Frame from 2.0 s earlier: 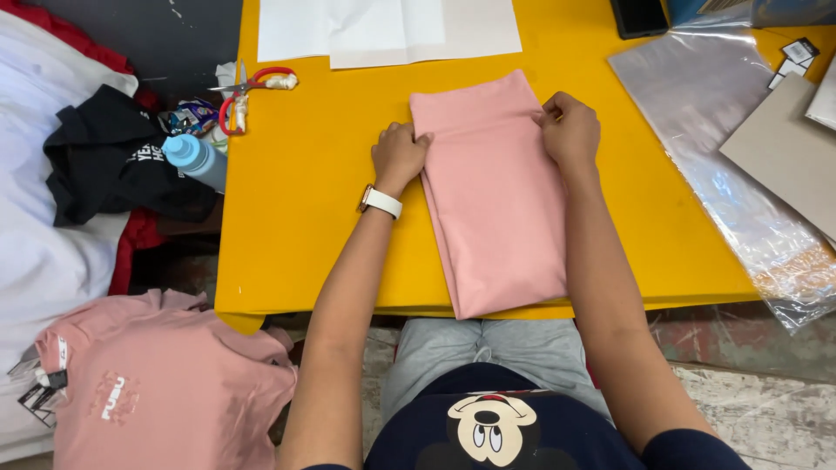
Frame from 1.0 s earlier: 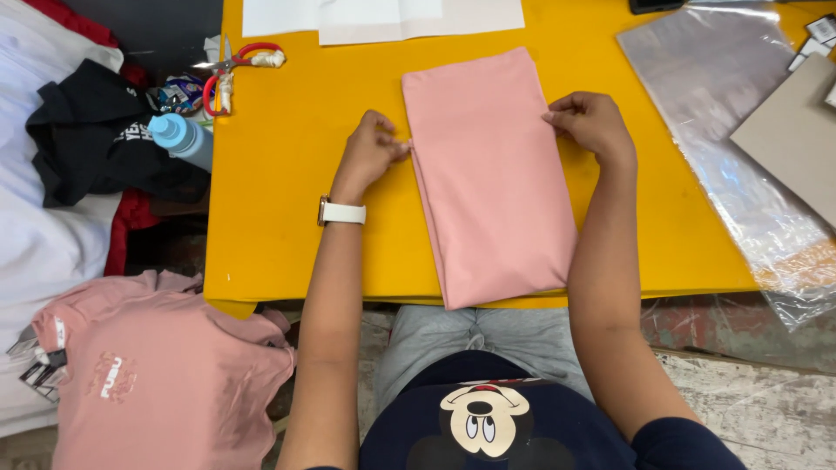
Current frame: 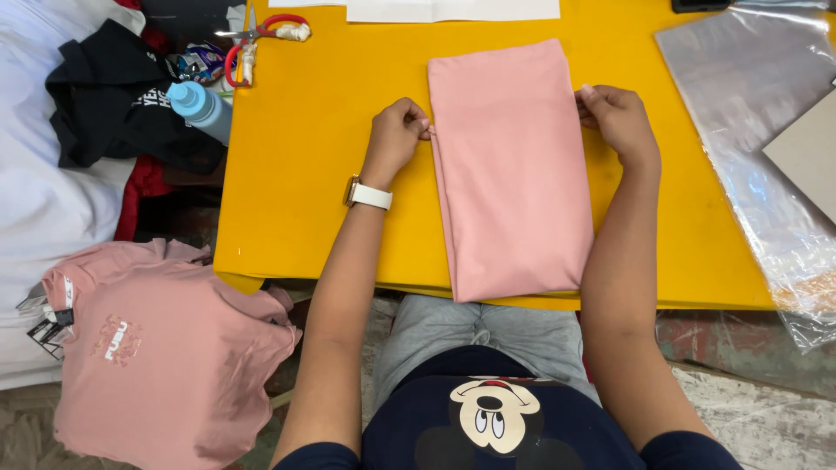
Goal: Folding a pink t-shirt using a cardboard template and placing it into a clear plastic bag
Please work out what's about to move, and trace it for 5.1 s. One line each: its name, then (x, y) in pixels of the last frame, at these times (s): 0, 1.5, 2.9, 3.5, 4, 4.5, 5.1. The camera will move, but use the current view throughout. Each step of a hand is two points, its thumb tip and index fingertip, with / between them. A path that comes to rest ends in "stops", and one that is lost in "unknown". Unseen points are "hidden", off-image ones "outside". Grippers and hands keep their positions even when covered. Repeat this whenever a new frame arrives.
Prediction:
pink t-shirt with tags: (509, 170) (516, 122) (530, 117) (516, 99) (512, 108) (508, 102) (511, 109)
left hand: (426, 123)/(424, 124) (431, 38)/(406, 35) (508, 167)/(511, 164) (498, 186)/(498, 183) (508, 205)/(516, 196) (581, 176)/(570, 166) (590, 173)/(579, 164)
right hand: (580, 97)/(571, 106) (589, 65)/(615, 52) (516, 219)/(518, 201) (490, 188)/(492, 180) (533, 196)/(522, 200) (556, 154)/(570, 149) (611, 161)/(618, 155)

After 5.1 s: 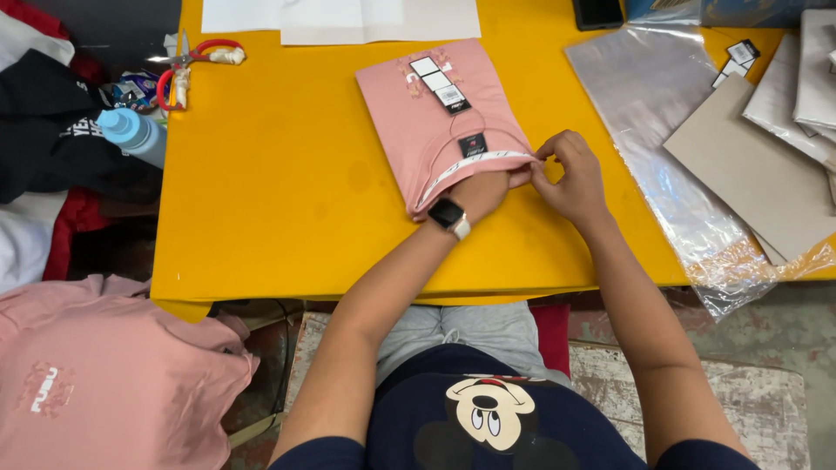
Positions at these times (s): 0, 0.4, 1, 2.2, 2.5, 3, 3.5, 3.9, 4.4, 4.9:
pink t-shirt with tags: (444, 121) (443, 119) (447, 121) (446, 127) (441, 125) (455, 139) (506, 173) (554, 184) (558, 214) (517, 201)
white folded paper sheet: (383, 23) (383, 23) (383, 23) (383, 23) (383, 23) (383, 23) (383, 23) outside (387, 189) (354, 177)
left hand: (521, 176)/(512, 168) (525, 177)/(515, 167) (515, 193)/(517, 181) (417, 236)/(421, 222) (421, 249)/(427, 214) (477, 214)/(475, 188) (487, 135)/(484, 120) (396, 66)/(397, 68) (393, 206)/(391, 163) (371, 208)/(358, 161)
right hand: (535, 163)/(540, 157) (540, 174)/(537, 174) (540, 183)/(540, 183) (535, 193)/(536, 148) (514, 231)/(499, 193) (534, 200)/(504, 198) (547, 202)/(560, 167) (603, 212)/(603, 184) (608, 228)/(599, 194) (565, 202)/(557, 173)

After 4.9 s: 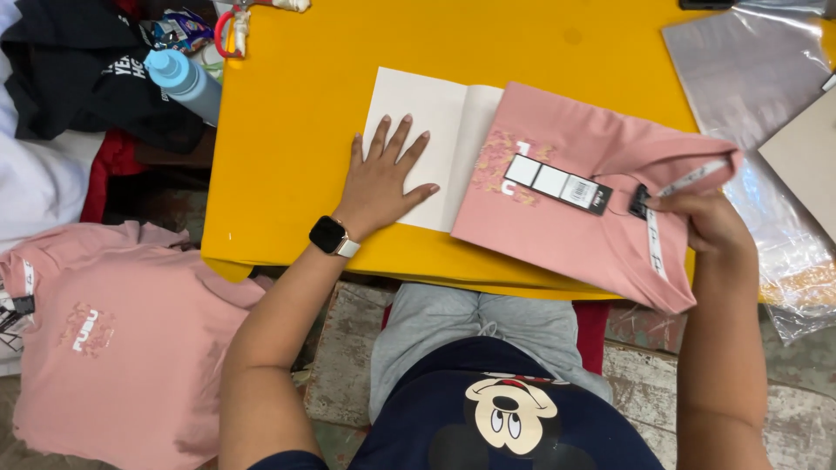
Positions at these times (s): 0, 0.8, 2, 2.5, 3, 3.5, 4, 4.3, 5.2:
pink t-shirt with tags: (590, 193) (557, 173) (575, 186) (580, 176) (556, 212) (542, 239) (533, 238) (534, 240) (556, 249)
white folded paper sheet: (460, 157) (437, 155) (517, 167) (513, 163) (503, 160) (515, 167) (519, 166) (515, 169) (553, 181)
left hand: (436, 186)/(425, 133) (435, 188)/(424, 136) (546, 195)/(545, 196) (576, 239)/(552, 197) (545, 256)/(534, 209) (519, 251)/(522, 209) (535, 174)/(515, 131) (528, 175)/(510, 131) (534, 136)/(521, 84)
right hand: (648, 201)/(641, 168) (611, 169)/(606, 147) (566, 163)/(594, 144) (646, 190)/(660, 181) (579, 166)/(570, 134) (551, 178)/(553, 132) (546, 176)/(528, 140) (527, 161)/(513, 126) outside

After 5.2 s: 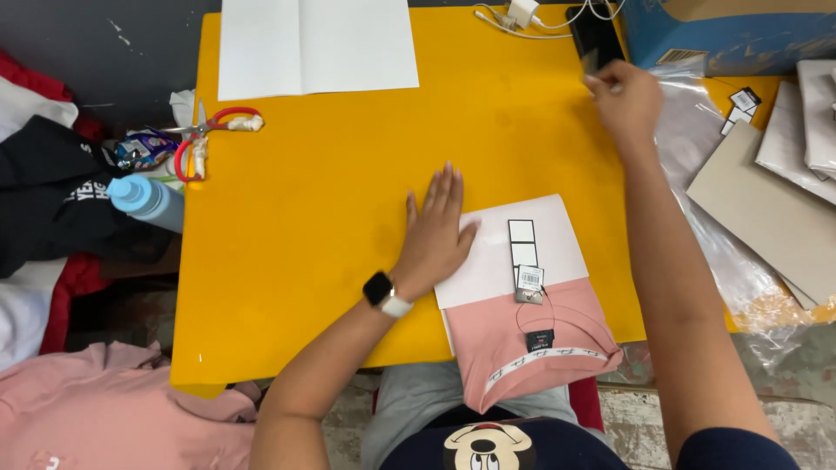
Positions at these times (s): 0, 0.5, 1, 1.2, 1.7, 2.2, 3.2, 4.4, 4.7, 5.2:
pink t-shirt with tags: (522, 313) (518, 311) (518, 311) (518, 311) (518, 311) (518, 311) (517, 331) (518, 327) (520, 328) (513, 338)
white folded paper sheet: (507, 251) (500, 249) (500, 249) (500, 249) (500, 249) (500, 249) (486, 272) (487, 279) (488, 281) (481, 278)
clear plastic bag: (679, 170) (467, 68) (462, 85) (461, 93) (455, 95) (490, 139) (458, 205) (454, 205) (451, 206) (433, 223)
left hand: (479, 218)/(460, 172) (391, 76)/(380, 50) (430, 131)/(426, 132) (426, 145)/(438, 131) (426, 137)/(436, 136) (454, 202)/(466, 200) (418, 305)/(429, 300) (395, 313)/(403, 310) (394, 310)/(402, 309) (453, 355)/(460, 341)
right hand: (580, 75)/(589, 79) (480, 79)/(476, 71) (496, 151)/(488, 132) (512, 139)/(501, 135) (501, 134)/(502, 133) (554, 204)/(541, 191) (556, 288)/(532, 268) (484, 372)/(473, 339) (485, 369)/(475, 339) (538, 307)/(518, 269)

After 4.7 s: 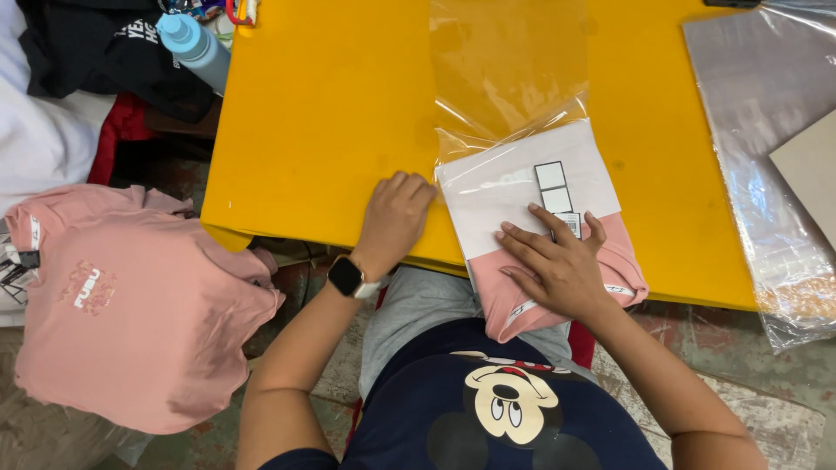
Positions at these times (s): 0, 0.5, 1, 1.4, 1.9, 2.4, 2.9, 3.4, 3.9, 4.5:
pink t-shirt with tags: (546, 243) (537, 248) (545, 249) (538, 155) (540, 156) (513, 143) stops
white folded paper sheet: (526, 188) (521, 182) (537, 181) (522, 93) (523, 95) (494, 82) stops
clear plastic bag: (512, 91) (489, 104) (523, 139) (516, 105) (522, 103) (506, 123) stops
left hand: (427, 192)/(434, 194) (476, 244)/(485, 233) (486, 268)/(501, 257) (490, 237)/(500, 226) (568, 230)/(604, 203) (558, 257)/(597, 235) (561, 189)/(583, 161) (562, 193)/(582, 161) stops
right hand: (503, 267)/(500, 238) (574, 216)/(565, 174) (599, 312)/(590, 244) (587, 223)/(627, 184) (643, 257)/(594, 224) (593, 249)/(584, 239) (611, 185)/(618, 181) (620, 195)/(628, 210) (601, 189)/(624, 183) (610, 194)/(626, 185)

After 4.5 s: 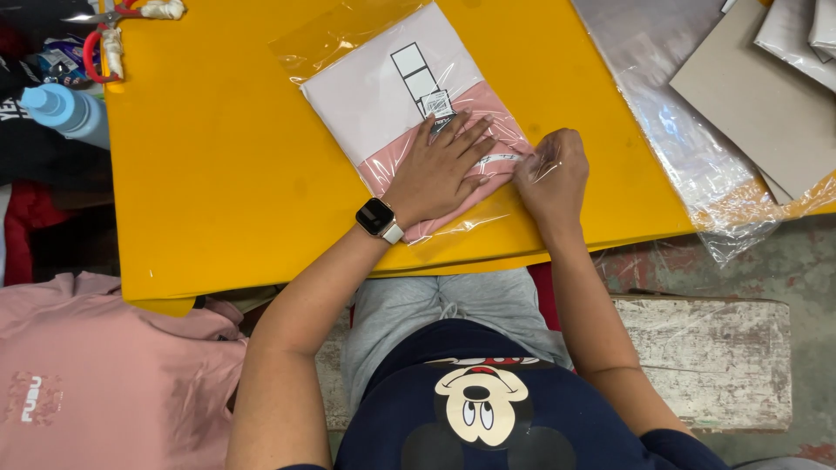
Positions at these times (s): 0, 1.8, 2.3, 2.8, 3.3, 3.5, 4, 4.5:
pink t-shirt with tags: (425, 137) (433, 134) (430, 130) (440, 144) (434, 130) (434, 130) (434, 136) (433, 137)
clear plastic bag: (413, 120) (444, 146) (436, 143) (443, 155) (439, 144) (438, 144) (437, 144) (439, 153)
left hand: (485, 178)/(496, 143) (560, 283)/(590, 265) (547, 299)/(589, 249) (551, 268)/(563, 246) (563, 276)/(582, 261) (563, 271)/(580, 256) (562, 285)/(577, 274) (561, 297)/(572, 288)
right hand: (534, 163)/(545, 151) (557, 231)/(558, 176) (612, 224)/(531, 204) (556, 218)/(517, 203) (572, 266)/(538, 249) (536, 290)/(526, 273) (501, 242)/(491, 213) (447, 200)/(447, 157)

